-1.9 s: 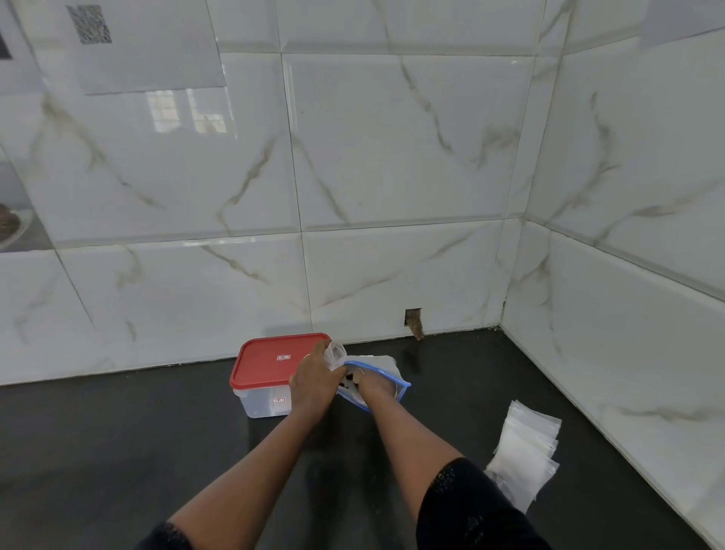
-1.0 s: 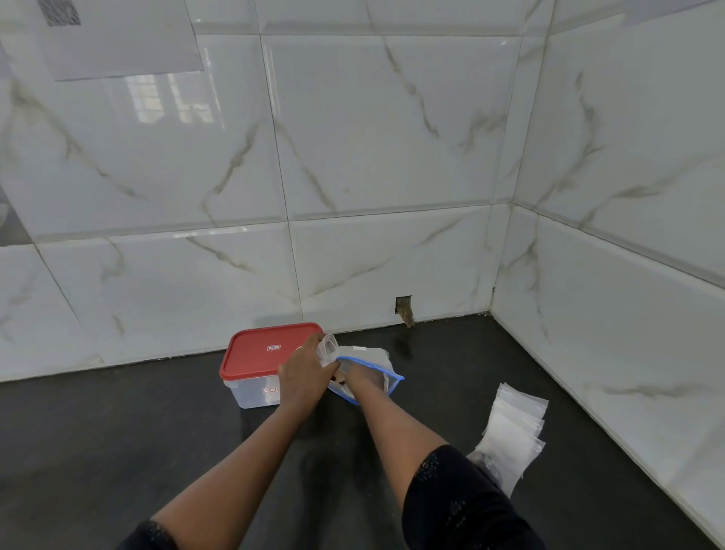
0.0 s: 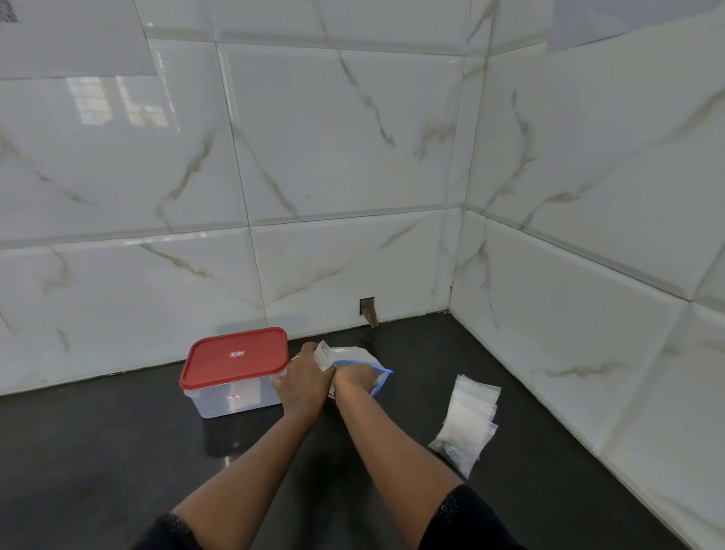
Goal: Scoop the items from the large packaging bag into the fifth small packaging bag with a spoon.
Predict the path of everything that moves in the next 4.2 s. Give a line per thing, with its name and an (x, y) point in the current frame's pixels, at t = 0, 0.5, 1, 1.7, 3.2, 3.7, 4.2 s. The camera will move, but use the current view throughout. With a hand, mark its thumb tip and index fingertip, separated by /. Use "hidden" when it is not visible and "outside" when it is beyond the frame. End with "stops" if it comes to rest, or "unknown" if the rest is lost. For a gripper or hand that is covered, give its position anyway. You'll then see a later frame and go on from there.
large clear bag with blue zipper: (355, 364) (353, 356) (350, 362) (342, 362) (328, 358) (326, 362) (333, 363)
small clear zip bag: (323, 356) (322, 349) (325, 354) (316, 352) (291, 349) (289, 348) (298, 349)
small wooden spoon: hidden (372, 371) (358, 343) (354, 353) hidden hidden hidden
left hand: (332, 360)/(315, 344) (336, 358)/(315, 344) (343, 365)/(320, 339) (329, 360)/(307, 340) (304, 352)/(288, 334) (303, 353)/(288, 331) (311, 355)/(296, 334)
right hand: (347, 368)/(344, 368) (407, 367)/(397, 372) (391, 334)/(380, 336) (377, 333)/(378, 331) unknown

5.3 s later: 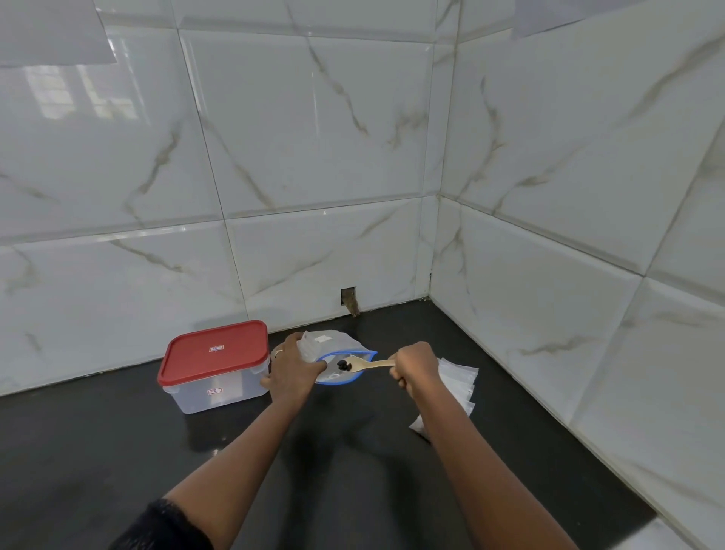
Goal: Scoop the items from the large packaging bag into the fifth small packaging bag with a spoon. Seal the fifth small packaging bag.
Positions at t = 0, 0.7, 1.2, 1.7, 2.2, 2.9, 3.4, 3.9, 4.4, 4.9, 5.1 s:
large clear bag with blue zipper: (333, 350) (316, 345) (317, 344) (317, 345) (320, 350) (308, 353) stops
small clear zip bag: (307, 350) (312, 357) (313, 352) (304, 345) (297, 326) (353, 367) (369, 379) (374, 387) (381, 389) stops
small wooden spoon: (372, 364) (339, 349) (344, 342) (394, 369) (383, 370) (381, 362) stops
left hand: (327, 361)/(300, 335) (335, 366)/(309, 341) (331, 364)/(306, 344) (327, 366)/(297, 343) (310, 338)/(306, 324) (343, 352)/(350, 353) (351, 356)/(356, 357) (357, 362)/(363, 362) (374, 364)/(375, 364) (381, 365)/(381, 367) (384, 369)/(384, 370)
right hand: (404, 361)/(391, 364) (365, 349)/(359, 332) (360, 349)/(358, 329) (400, 378)/(399, 380) (378, 388)/(389, 390) (374, 347)/(369, 345) (396, 371)/(391, 366) (393, 370)/(390, 368) (404, 371)/(394, 367) (396, 369)/(392, 369) (394, 370)/(388, 369)

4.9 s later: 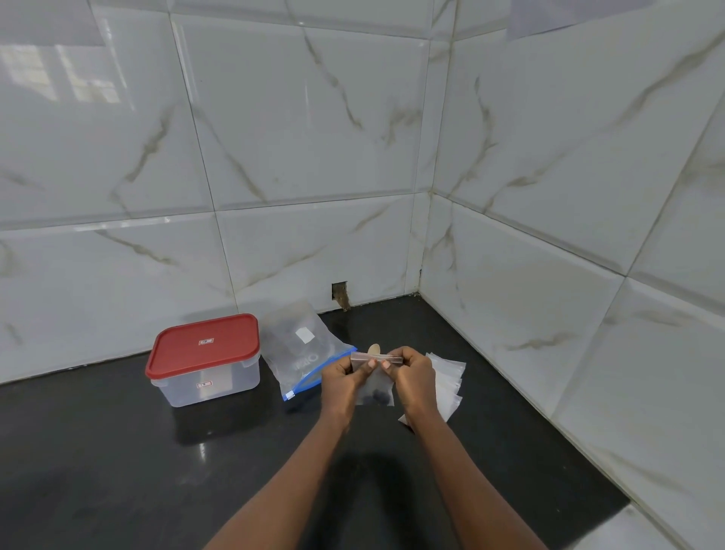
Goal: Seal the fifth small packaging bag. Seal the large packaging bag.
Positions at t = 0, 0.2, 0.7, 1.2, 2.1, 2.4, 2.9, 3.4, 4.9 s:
large clear bag with blue zipper: (299, 347) (299, 347) (299, 347) (299, 347) (299, 347) (299, 347) (303, 337) (303, 321) (349, 345)
small clear zip bag: (375, 380) (378, 383) (395, 395) (418, 414) (422, 420) stops
left hand: (373, 360)/(372, 362) (375, 363)/(375, 364) (386, 369)/(389, 371) (407, 384)/(412, 382) (415, 384)/(415, 380) (371, 353)/(374, 343) (288, 347)/(287, 337) (278, 332)/(281, 321) (276, 305)/(283, 316)
right hand: (387, 364)/(383, 364) (385, 365)/(379, 363) (414, 382)/(409, 376) (441, 407)/(441, 408) (458, 416)/(452, 414) (404, 366)/(408, 363) (305, 396)/(298, 364) (332, 338)/(329, 334) (396, 282)/(400, 288)

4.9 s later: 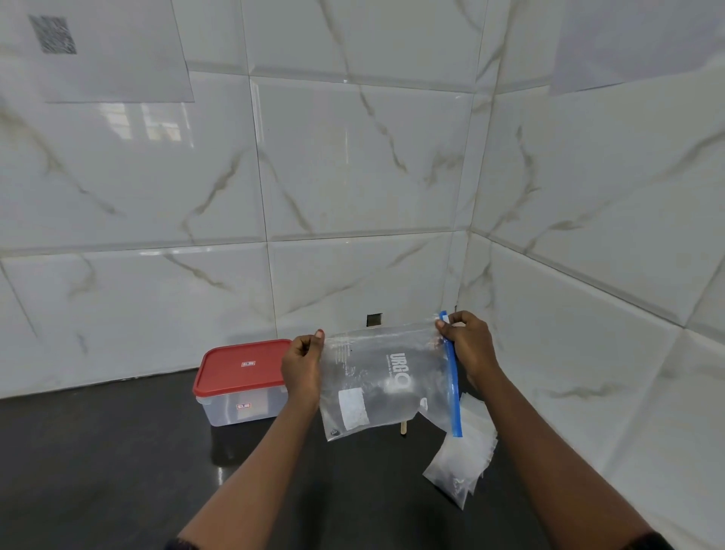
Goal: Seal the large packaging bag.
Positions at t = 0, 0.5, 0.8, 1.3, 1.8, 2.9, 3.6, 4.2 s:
large clear bag with blue zipper: (387, 378) (388, 361) (400, 362) (405, 360) (406, 396) (341, 404) (355, 437) (363, 430)
left hand: (319, 333)/(325, 344) (335, 352)/(349, 376) (354, 386)/(360, 396) (353, 407)/(356, 397) (364, 413)/(376, 401) (328, 436)/(329, 408) (339, 484)/(353, 452) (337, 466)/(343, 418)
right hand: (437, 317)/(440, 324) (430, 352)/(431, 346) (439, 351)/(444, 347) (452, 350)/(455, 349) (428, 336)/(430, 336) (418, 425)/(414, 413) (385, 449)/(383, 450) (395, 440)/(386, 429)

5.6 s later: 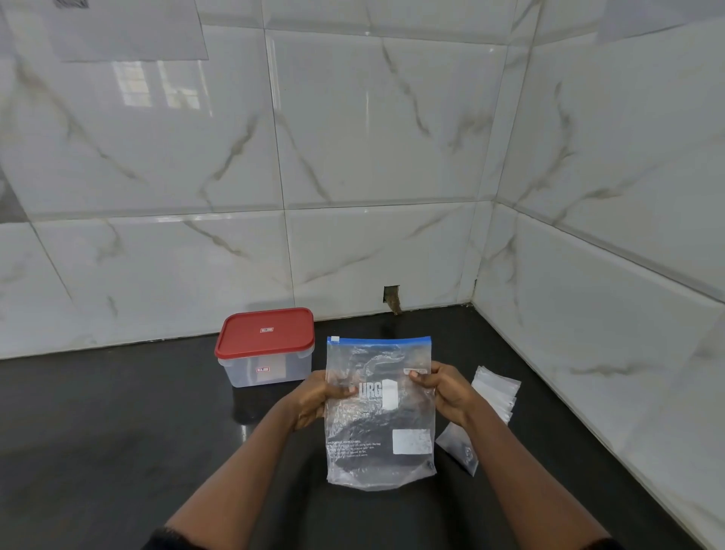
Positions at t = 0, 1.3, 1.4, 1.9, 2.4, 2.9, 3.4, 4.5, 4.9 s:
large clear bag with blue zipper: (379, 412) (384, 387) (381, 375) (379, 376) (363, 360) (360, 358) (369, 338) (389, 292) (388, 294)
left hand: (358, 391)/(363, 381) (335, 329)/(337, 328) (333, 322)/(335, 322) (348, 315)/(351, 311) (317, 304)/(327, 300) (299, 302)/(307, 296) (312, 278)/(311, 275) (358, 275)/(353, 270) (335, 271)/(333, 261)
right hand: (408, 377)/(402, 369) (426, 332)/(428, 332) (425, 323)/(426, 317) (357, 308)/(354, 308) (385, 302)/(379, 310) (417, 299)/(413, 304) (411, 320)/(408, 314) (419, 276)/(419, 275) (421, 275)/(433, 264)

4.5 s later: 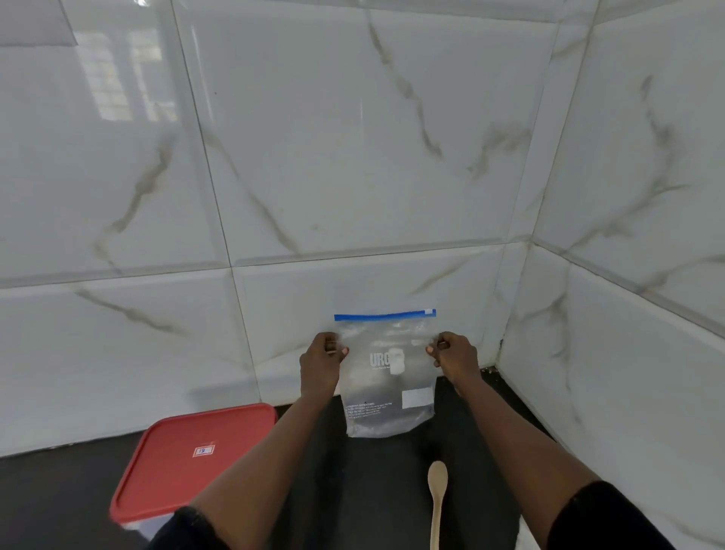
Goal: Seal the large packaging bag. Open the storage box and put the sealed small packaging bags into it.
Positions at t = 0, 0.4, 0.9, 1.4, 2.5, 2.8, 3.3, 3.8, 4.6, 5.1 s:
clear plastic storage box: (151, 526) (151, 526) (203, 515) outside outside outside outside outside stops
red plastic lid: (201, 454) (201, 454) (205, 453) (237, 494) outside outside outside (335, 511) (232, 477) (228, 499)
left hand: (344, 349)/(337, 340) (309, 347)/(307, 332) (161, 434)/(150, 425) (176, 477)/(186, 472) outside/(264, 548) outside outside outside/(231, 539) (202, 515)/(184, 509) (194, 521)/(174, 519)
right hand: (428, 346)/(428, 344) (431, 347)/(447, 328) (282, 409)/(295, 432) (318, 463)/(316, 474) outside outside outside (332, 442)/(362, 428) (299, 467)/(294, 466) (291, 490)/(305, 493)

